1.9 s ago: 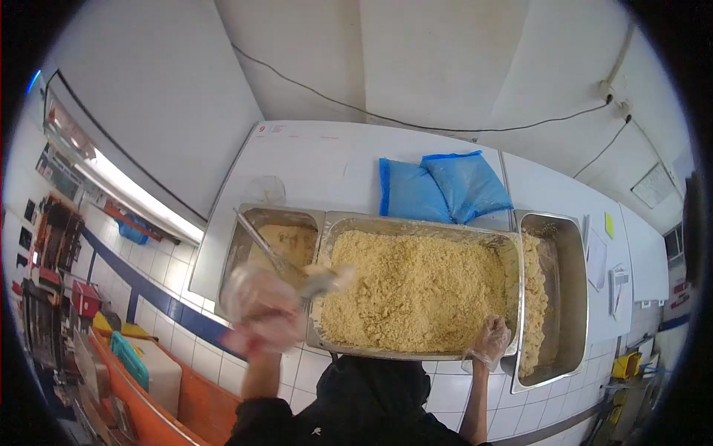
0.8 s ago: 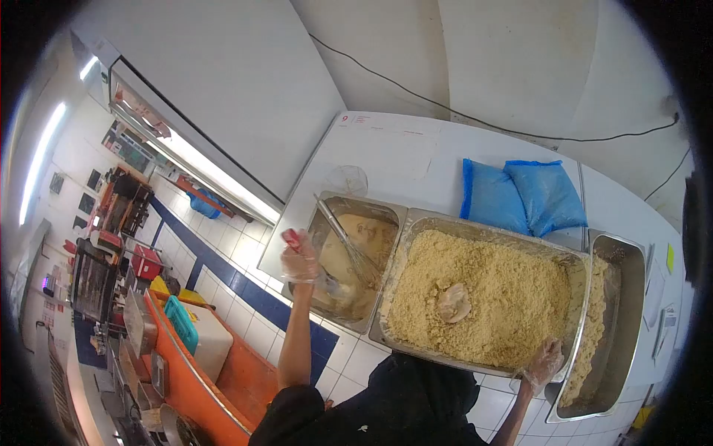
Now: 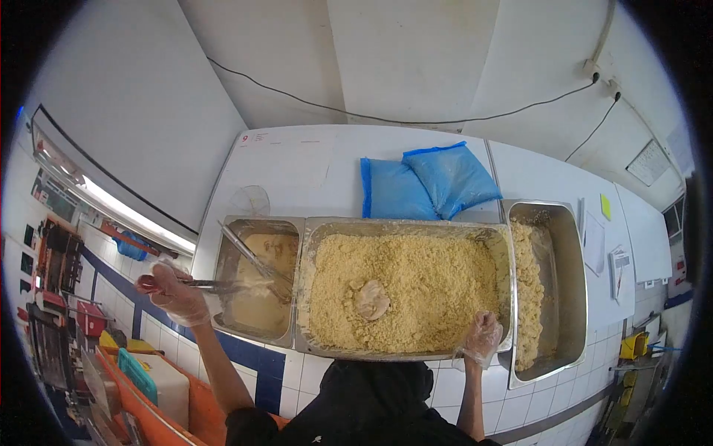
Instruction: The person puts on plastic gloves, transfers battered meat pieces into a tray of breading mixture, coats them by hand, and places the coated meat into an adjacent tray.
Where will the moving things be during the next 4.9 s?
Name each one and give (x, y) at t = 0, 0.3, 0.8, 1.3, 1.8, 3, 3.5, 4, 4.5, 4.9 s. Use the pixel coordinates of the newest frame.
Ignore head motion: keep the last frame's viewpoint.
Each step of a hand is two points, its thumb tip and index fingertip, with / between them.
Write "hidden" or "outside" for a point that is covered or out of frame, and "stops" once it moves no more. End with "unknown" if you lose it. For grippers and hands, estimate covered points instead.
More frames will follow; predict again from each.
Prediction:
red-handled metal tongs: (195, 285) (274, 291) (222, 295) (219, 305) (223, 312) stops
battered meat piece: (255, 289) (327, 261) (384, 271) (384, 271) (384, 271) hidden hidden hidden hidden hidden
left hand: (159, 263)/(172, 276) (253, 287)/(252, 274) (198, 293)/(203, 295) (199, 295)/(188, 294) (300, 313)/(297, 311) (415, 325)/(408, 325) (368, 296)/(351, 292) (409, 284)/(397, 269) (405, 277)/(393, 262) (393, 312)/(380, 286)
right hand: (479, 317)/(480, 323) (481, 315)/(481, 322) (479, 319)/(481, 317) (459, 283)/(460, 273) (451, 278)/(448, 273) (411, 311)/(410, 300) (366, 269)/(369, 265) (419, 271)/(426, 259) (405, 276)/(411, 258) (422, 285)/(416, 276)

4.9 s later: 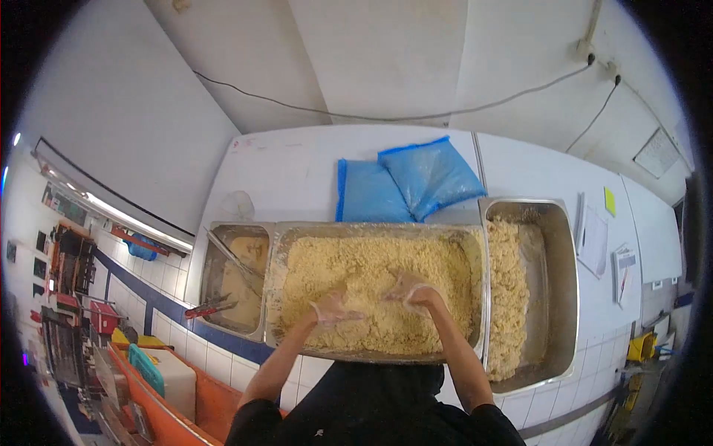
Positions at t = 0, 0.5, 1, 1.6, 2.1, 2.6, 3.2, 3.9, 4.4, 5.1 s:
left hand: (359, 313)/(350, 287) (347, 299)/(342, 270) (364, 303)/(356, 311) (362, 275)/(353, 263) (362, 258)/(357, 249) (362, 257)/(359, 251) (353, 265)/(341, 261) (340, 283)/(323, 279) (349, 303)/(347, 313) (352, 258)/(342, 245)
right hand: (387, 289)/(386, 279) (384, 285)/(390, 250) (381, 300)/(395, 303) (374, 286)/(375, 274) (369, 281)/(371, 262) (363, 272)/(368, 256) (388, 274)/(393, 265) (386, 286)/(396, 265) (386, 302)/(386, 303) (379, 252)/(391, 248)

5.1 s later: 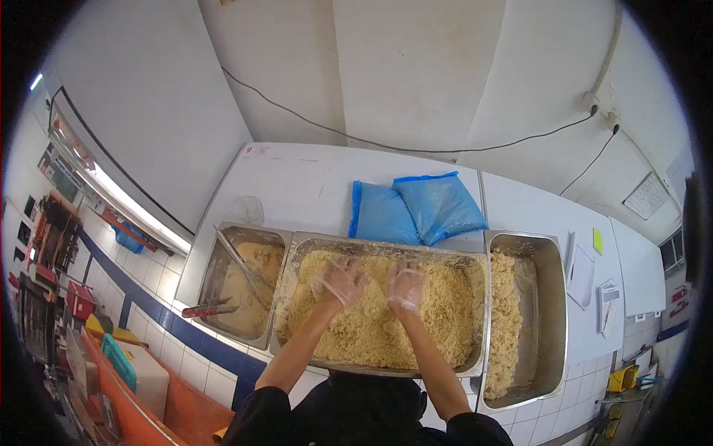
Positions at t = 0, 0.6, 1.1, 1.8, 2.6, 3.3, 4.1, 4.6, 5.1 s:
battered meat piece: hidden hidden hidden (356, 289) (449, 313) (471, 286) (516, 266) (541, 272) hidden
battered meat piece: hidden hidden hidden (400, 281) (491, 284) (496, 270) hidden hidden hidden
crumpled clear plastic glove: hidden hidden hidden hidden (523, 274) (523, 274) (523, 274) (528, 271) (445, 200)
left hand: (368, 274)/(357, 261) (371, 277)/(367, 268) (368, 280)/(359, 275) (351, 305)/(340, 293) (432, 302)/(441, 299) (459, 303)/(457, 281) (510, 266)/(506, 256) (502, 308)/(501, 302) (384, 325)/(384, 318)
right hand: (395, 270)/(404, 268) (381, 289)/(384, 275) (391, 273)/(396, 270) (405, 301)/(410, 278) (495, 284)/(496, 281) (498, 264)/(496, 268) (507, 297)/(512, 284) (532, 280)/(534, 276) (461, 215)/(466, 209)

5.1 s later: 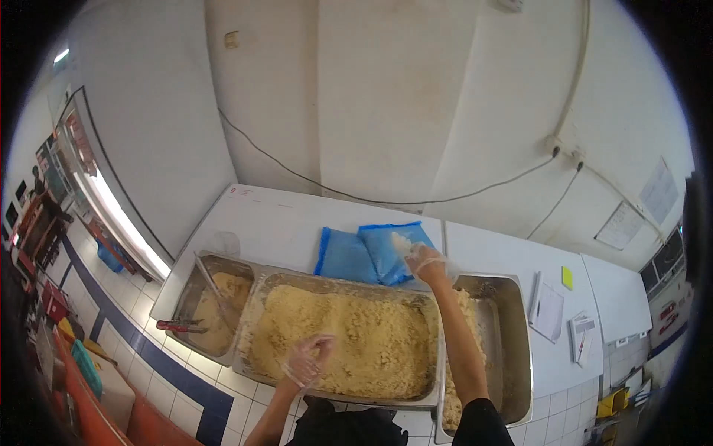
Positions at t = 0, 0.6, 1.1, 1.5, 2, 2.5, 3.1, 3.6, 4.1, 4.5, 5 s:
red-handled metal tongs: (182, 326) (182, 326) (185, 324) (184, 302) (188, 299) (204, 300) (173, 300) (186, 304) (184, 297) (183, 297) (174, 287)
left hand: (333, 345)/(334, 340) (333, 333)/(331, 330) (171, 310)/(165, 318) (184, 282)/(184, 293) (184, 275)/(186, 291) (202, 279)/(199, 287) (157, 277)/(160, 288) (186, 281)/(183, 295) (175, 269)/(179, 285) (170, 268)/(175, 285) (161, 255)/(166, 272)
right hand: (413, 256)/(419, 250) (343, 291)/(336, 276) (314, 320)/(315, 320) (397, 368)/(398, 367) (414, 385)/(426, 371) (410, 380)/(423, 366) (431, 380)/(430, 372) (405, 378)/(410, 369) (415, 379)/(415, 374) (410, 373)/(413, 371) (360, 368)/(361, 360)

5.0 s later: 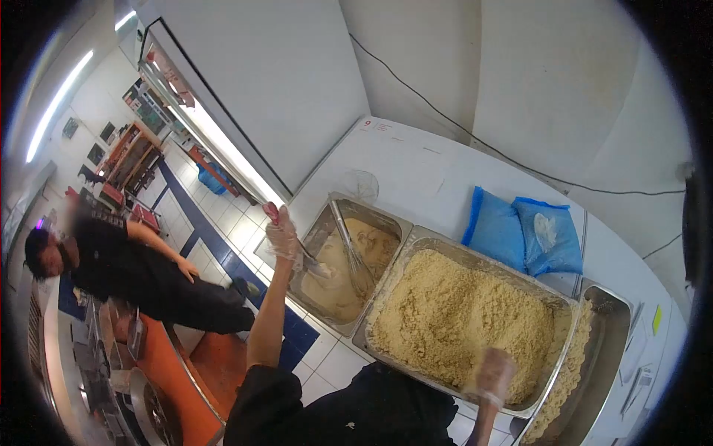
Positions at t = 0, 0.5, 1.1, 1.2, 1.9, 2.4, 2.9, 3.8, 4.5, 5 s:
red-handled metal tongs: (294, 240) (260, 207) (424, 302) (419, 311) (343, 271) (292, 249) (274, 235) (337, 306) (304, 281) (308, 282)
battered meat piece: (325, 272) (315, 257) (465, 311) (460, 318) hidden hidden hidden hidden hidden hidden
battered meat piece: hidden hidden hidden hidden hidden hidden (323, 270) (493, 339) hidden hidden
left hand: (282, 204)/(287, 224) (257, 184)/(257, 183) (421, 283)/(413, 284) (431, 306)/(421, 307) (349, 255)/(339, 265) (293, 223)/(291, 240) (267, 208)/(264, 206) (361, 302)/(357, 304) (290, 276)/(283, 276) (489, 290)/(480, 281)
right hand: (482, 363)/(485, 354) (453, 323)/(459, 308) (509, 325)/(524, 315) (511, 334)/(524, 323) (505, 319)/(513, 311) (509, 332)/(517, 326) (484, 363)/(493, 350) (526, 312)/(526, 306) (510, 319)/(515, 319) (520, 333)/(517, 337)

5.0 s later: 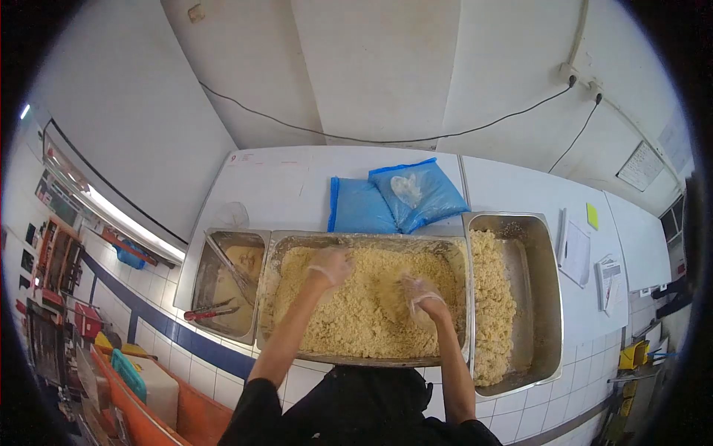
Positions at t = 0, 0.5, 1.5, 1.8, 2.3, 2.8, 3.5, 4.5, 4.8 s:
left hand: (353, 260)/(346, 256) (315, 302)/(305, 299) (355, 275)/(352, 264) (355, 271)/(349, 263) (344, 304)/(346, 293) (330, 301)/(319, 298) (340, 268)/(330, 261) (360, 262)/(351, 252) (340, 271)/(333, 267)
right hand: (410, 287)/(411, 291) (416, 322)/(418, 326) (376, 281)/(386, 270) (377, 277)/(387, 270) (384, 298)/(387, 283) (393, 312)/(410, 285) (374, 278)/(388, 259) (375, 270)/(382, 252) (381, 270)/(387, 252)

